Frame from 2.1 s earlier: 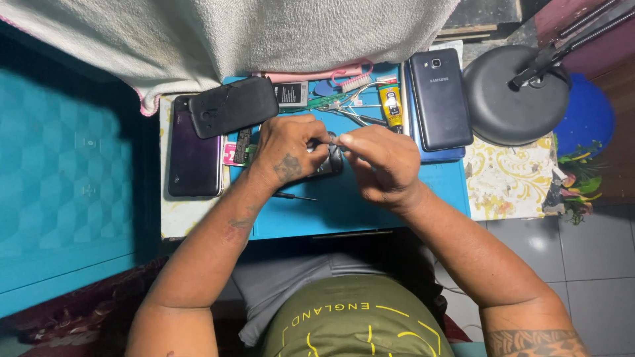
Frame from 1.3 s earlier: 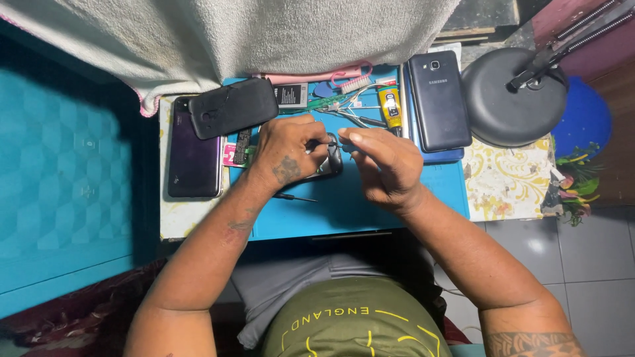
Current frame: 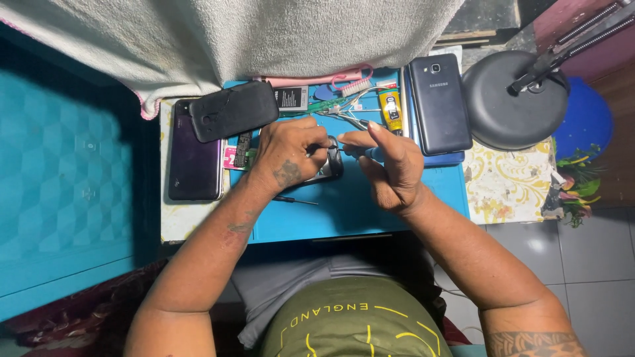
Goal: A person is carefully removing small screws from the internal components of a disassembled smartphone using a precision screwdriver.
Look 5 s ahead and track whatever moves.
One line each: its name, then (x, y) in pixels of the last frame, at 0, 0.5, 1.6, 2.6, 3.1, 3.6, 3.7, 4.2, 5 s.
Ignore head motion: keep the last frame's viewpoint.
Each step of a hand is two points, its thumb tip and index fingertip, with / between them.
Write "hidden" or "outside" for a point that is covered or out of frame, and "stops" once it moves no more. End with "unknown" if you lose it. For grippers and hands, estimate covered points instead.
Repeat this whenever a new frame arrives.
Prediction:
right hand: (369, 157)/(373, 124) (362, 153)/(383, 117) (364, 142)/(378, 128) (363, 147)/(390, 116) (362, 148)/(384, 114) (357, 146)/(358, 115) (350, 149)/(353, 125) (360, 150)/(362, 122) (349, 148)/(341, 126)

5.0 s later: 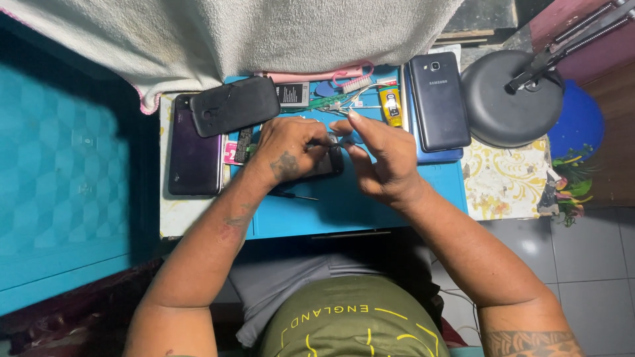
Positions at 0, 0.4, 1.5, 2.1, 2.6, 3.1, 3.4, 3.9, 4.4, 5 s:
blue precision screwdriver: (351, 140) (351, 139) (362, 125) (367, 125) (374, 125) (382, 126) (382, 124) (378, 128) (377, 128) (364, 137)
right hand: (351, 143)/(344, 120) (354, 141)/(350, 113) (369, 126)/(388, 82) (365, 126)/(400, 67) (374, 120)/(410, 72) (382, 118)/(423, 71) (381, 118)/(422, 70) (376, 120)/(418, 69) (376, 122)/(416, 74) (363, 139)/(378, 93)

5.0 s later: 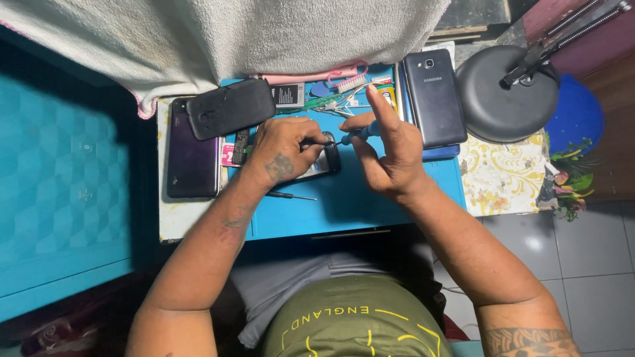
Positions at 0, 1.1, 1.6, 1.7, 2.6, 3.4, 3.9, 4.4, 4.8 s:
blue precision screwdriver: (359, 134) (353, 139) (347, 139) (348, 136) (351, 133) (351, 131) (353, 124) (336, 143) (336, 137)
right hand: (358, 136)/(372, 90) (348, 139)/(354, 117) (343, 141)/(338, 120) (347, 137)/(341, 115) (349, 132)/(347, 105) (356, 130)/(352, 96) (355, 121)/(352, 89) (339, 138)/(319, 127) (342, 140)/(333, 113)

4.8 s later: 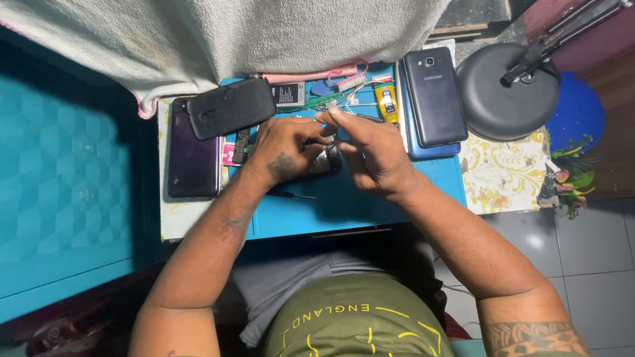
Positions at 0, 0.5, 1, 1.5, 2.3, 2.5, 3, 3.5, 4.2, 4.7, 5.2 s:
blue precision screwdriver: (335, 137) (334, 138) (339, 138) (343, 141) (351, 133) (351, 136) (360, 132) (363, 128) (366, 130) (365, 129) (377, 131)
thin black tweezers: (311, 142) (310, 143) (310, 143) (311, 143) (311, 143) (312, 143) (312, 142) (314, 139) (314, 136) (313, 136) (311, 125)
left hand: (324, 146)/(322, 148) (322, 148)/(318, 149) (323, 145)/(323, 147) (322, 144)/(323, 148) (323, 144)/(324, 147) (324, 144)/(324, 146) (326, 142)/(326, 145) (322, 140)/(325, 142) (322, 134)/(324, 137) (321, 133)/(323, 134) (315, 125)/(322, 120)
right hand: (342, 140)/(333, 113) (338, 136)/(320, 114) (342, 136)/(325, 118) (344, 142)/(333, 123) (354, 135)/(351, 105) (353, 140)/(343, 118) (357, 131)/(364, 101) (366, 128)/(373, 94) (364, 129)/(378, 97) (365, 128)/(375, 96) (378, 123)/(399, 89)

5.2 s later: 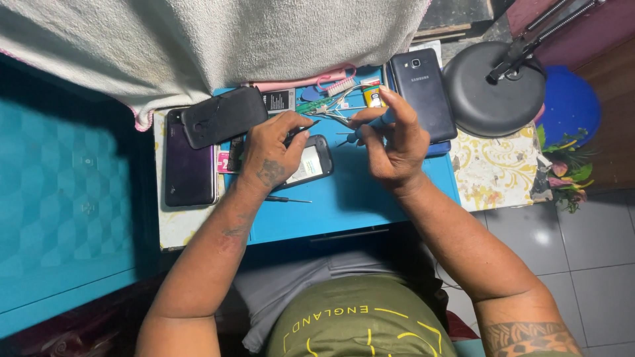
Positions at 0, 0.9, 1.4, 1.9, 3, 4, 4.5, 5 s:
blue precision screwdriver: (364, 132) (365, 155) (359, 159) (356, 160) (355, 161) (355, 161) (353, 161) (329, 177)
left hand: (306, 128)/(312, 124) (309, 136)/(314, 140) (320, 151)/(314, 141) (321, 150)/(315, 139) (321, 151)/(315, 138) (321, 151)/(314, 140) (321, 151)/(314, 139) (326, 152)/(313, 139)
right hand: (365, 124)/(382, 90) (363, 155)/(385, 121) (352, 159)/(368, 131) (349, 160)/(361, 134) (351, 160)/(358, 136) (354, 162)/(360, 137) (351, 161)/(354, 140) (328, 171)/(313, 164)

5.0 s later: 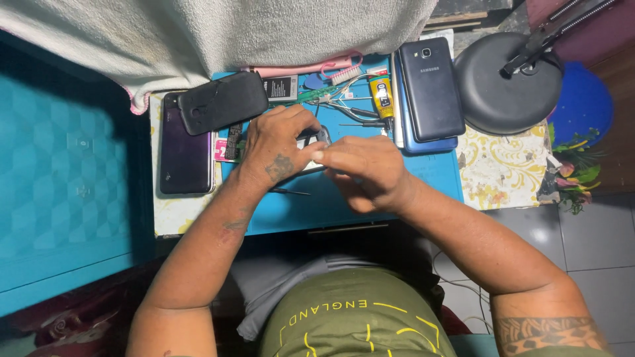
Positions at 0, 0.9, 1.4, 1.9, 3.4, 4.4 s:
blue precision screwdriver: (330, 171) (335, 170) (339, 147) (334, 126) (345, 109) (343, 115)
disassembled black smartphone: (308, 154) (304, 155) (301, 147) (295, 155) (331, 162) (331, 160)
thin black tweezers: (315, 115) (298, 124) (293, 124) (281, 120) (296, 119) (303, 123)
left hand: (329, 143)/(316, 130) (306, 122)/(319, 116) (290, 127)/(305, 118) (281, 124)/(292, 113) (292, 120)/(307, 113) (296, 118)/(312, 119)
right hand: (330, 164)/(314, 157) (342, 171)/(329, 170) (344, 145)/(332, 138) (331, 120)/(323, 106) (342, 109)/(347, 71) (341, 120)/(348, 80)

